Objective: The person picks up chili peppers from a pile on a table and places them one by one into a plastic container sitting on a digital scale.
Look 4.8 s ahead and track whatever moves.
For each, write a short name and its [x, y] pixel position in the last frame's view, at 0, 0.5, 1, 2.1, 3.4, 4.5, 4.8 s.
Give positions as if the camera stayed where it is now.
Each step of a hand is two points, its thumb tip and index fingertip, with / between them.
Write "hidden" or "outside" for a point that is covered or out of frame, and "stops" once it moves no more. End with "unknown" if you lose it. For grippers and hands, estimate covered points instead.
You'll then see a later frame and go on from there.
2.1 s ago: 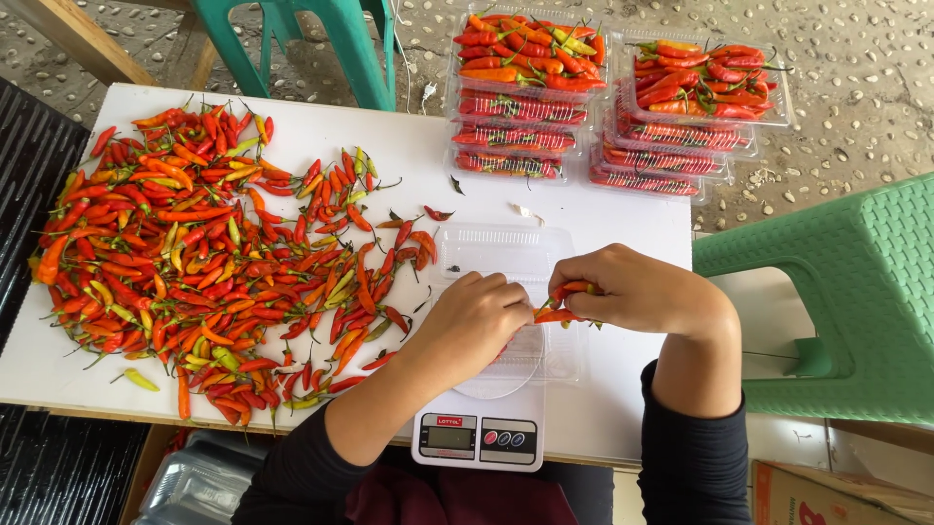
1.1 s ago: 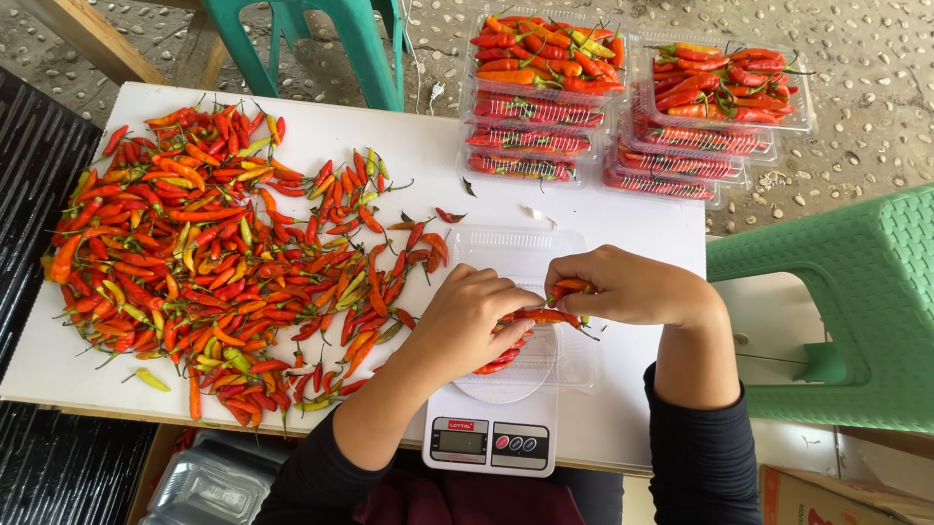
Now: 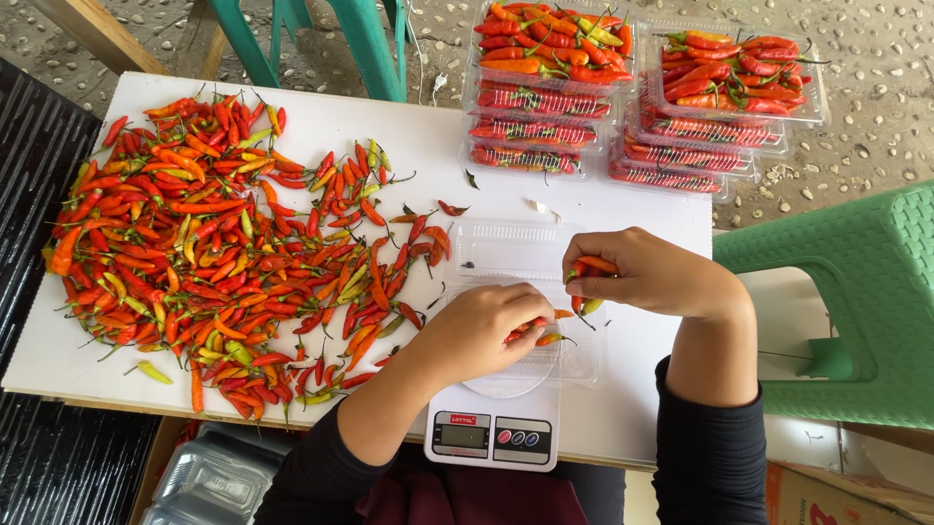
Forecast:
handful of red and orange chili peppers: [590, 270] [592, 264] [584, 274] [592, 269] [571, 286] [586, 281] [570, 291]
yellow-green chili pepper: [591, 305] [592, 299] [576, 310] [550, 325] hidden hidden hidden
left hand: [539, 326]/[545, 324] [534, 319]/[542, 323] [534, 318]/[535, 315] [529, 326]/[535, 317] [538, 322]/[530, 302] [540, 318]/[541, 322] [545, 330]/[541, 303]
right hand: [571, 290]/[572, 294] [572, 285]/[572, 287] [570, 293]/[570, 294] [580, 292]/[571, 291] [555, 314]/[554, 317] [579, 298]/[564, 288] [564, 307]/[554, 314]

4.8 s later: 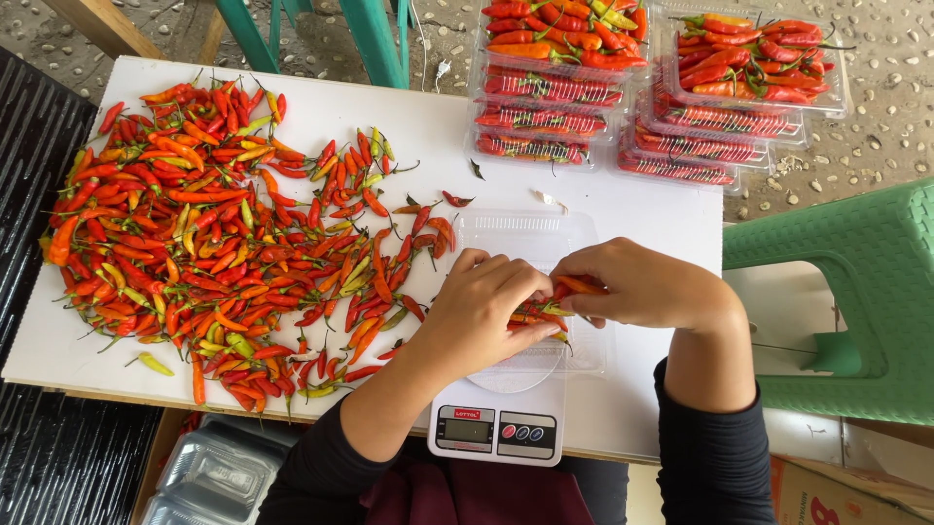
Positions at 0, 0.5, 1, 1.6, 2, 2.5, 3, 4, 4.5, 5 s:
handful of red and orange chili peppers: [578, 286] [607, 277] [587, 292] [578, 297] [596, 283] [588, 287] [580, 313] [564, 324] stops
left hand: [552, 325]/[548, 298] [543, 330]/[539, 328] [538, 329]/[530, 327] [562, 335]/[540, 306] [547, 325]/[541, 322] [548, 323]/[538, 322] [554, 311]/[549, 313] [539, 338]/[524, 331] [541, 343]/[537, 326] [545, 338]/[530, 333]
right hand: [572, 303]/[561, 309] [592, 292]/[582, 291] [587, 306]/[579, 305] [571, 313]/[566, 310] [577, 296]/[586, 298] [565, 292]/[563, 300] [573, 296]/[577, 292] [571, 307]/[566, 297] [581, 307]/[574, 300] [606, 294]/[609, 281]

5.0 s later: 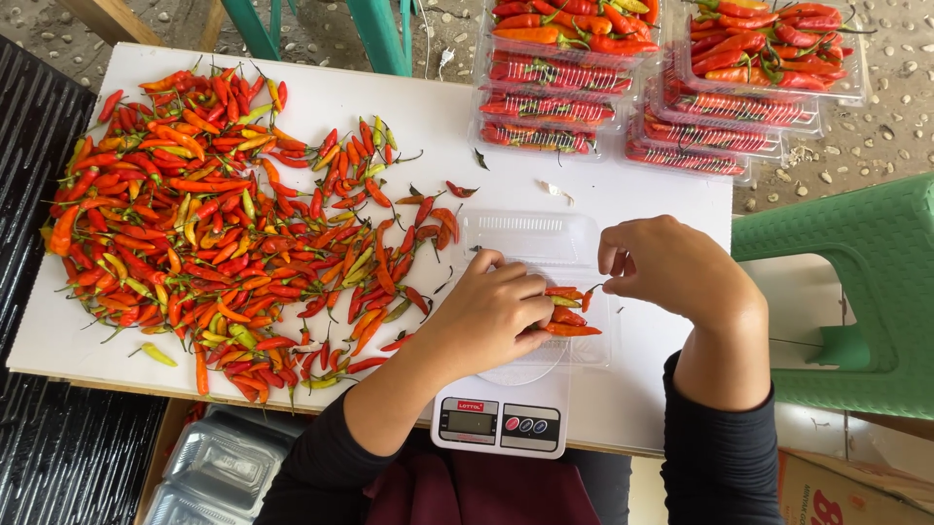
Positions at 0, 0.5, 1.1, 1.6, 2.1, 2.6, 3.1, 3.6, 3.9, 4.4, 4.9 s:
left hand: [548, 331]/[533, 326] [553, 328]/[541, 320] [481, 327]/[474, 298] [424, 334]/[426, 312] [435, 333]/[433, 328] stops
right hand: [611, 287]/[614, 275] [589, 290]/[587, 280] [546, 259]/[533, 261] [370, 278]/[343, 268] [319, 251]/[317, 238] [320, 222]/[312, 220] [325, 197]/[324, 193] [327, 182]/[325, 186] [329, 169]/[317, 163] [315, 225]/[316, 196] [316, 211]/[314, 188]

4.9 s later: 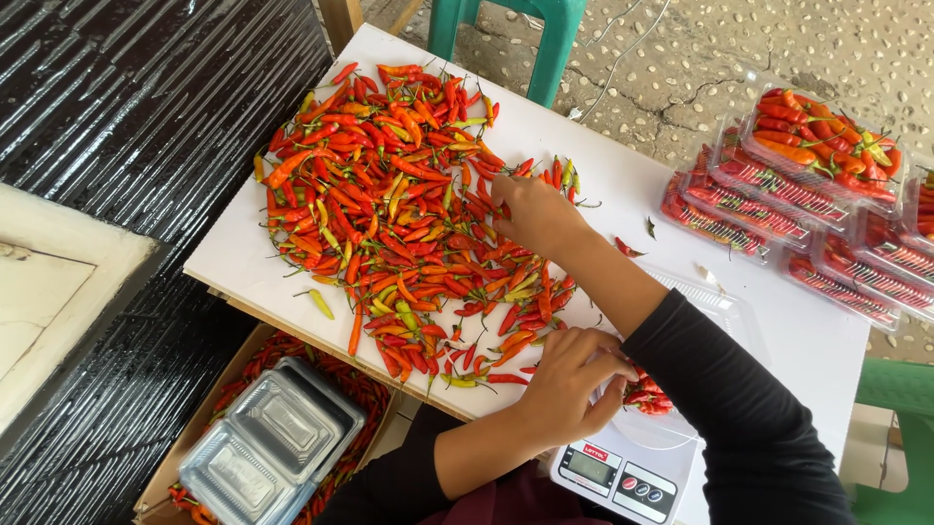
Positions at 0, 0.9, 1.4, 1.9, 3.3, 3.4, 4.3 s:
small bunch of red chili peppers: hidden hidden hidden [620, 278] [754, 363] [757, 363] [792, 375]
left hand: [619, 376]/[634, 376] [619, 377]/[634, 377] [620, 376]/[634, 376] [629, 379]/[638, 377] [766, 352]/[788, 324] [754, 346]/[777, 312] [712, 422]/[738, 411]
right hand: [496, 224]/[502, 203] [498, 217]/[507, 199] [505, 205]/[514, 193] [633, 295]/[642, 279] [756, 371]/[756, 349] [753, 374]/[754, 353] [796, 381]/[784, 362]

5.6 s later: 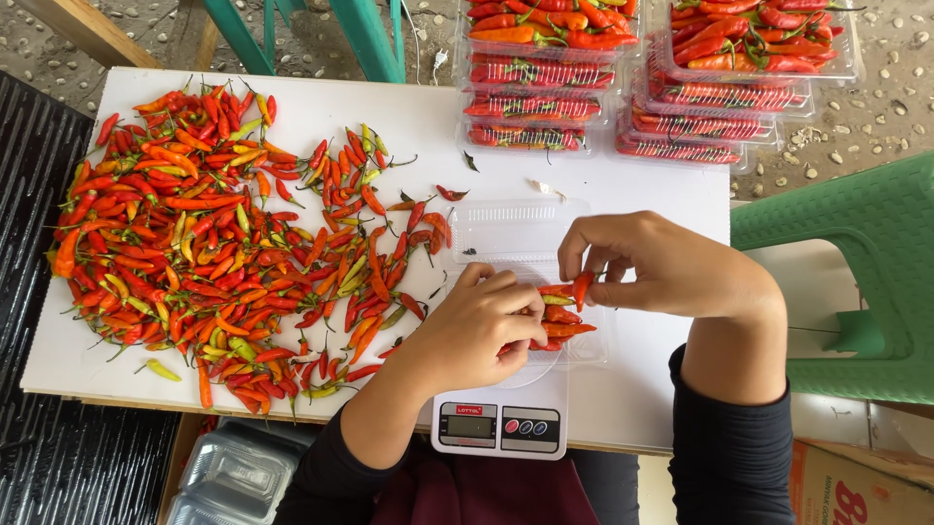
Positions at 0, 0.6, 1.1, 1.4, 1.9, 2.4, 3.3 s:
small bunch of red chili peppers: [582, 287] [567, 321] [575, 329] [564, 330] [559, 335] [566, 337] [542, 338]
left hand: [524, 332]/[536, 344] [548, 341]/[540, 323] [554, 343]/[543, 343] [553, 354]/[536, 348] [553, 350]/[537, 339] [552, 352]/[544, 347] [490, 265]/[495, 269]
right hand: [587, 289]/[573, 284] [579, 326]/[563, 322] [594, 328]/[582, 323] [577, 335]/[573, 328] [577, 333]/[571, 333] [584, 334]/[574, 337] [576, 326]/[569, 337]

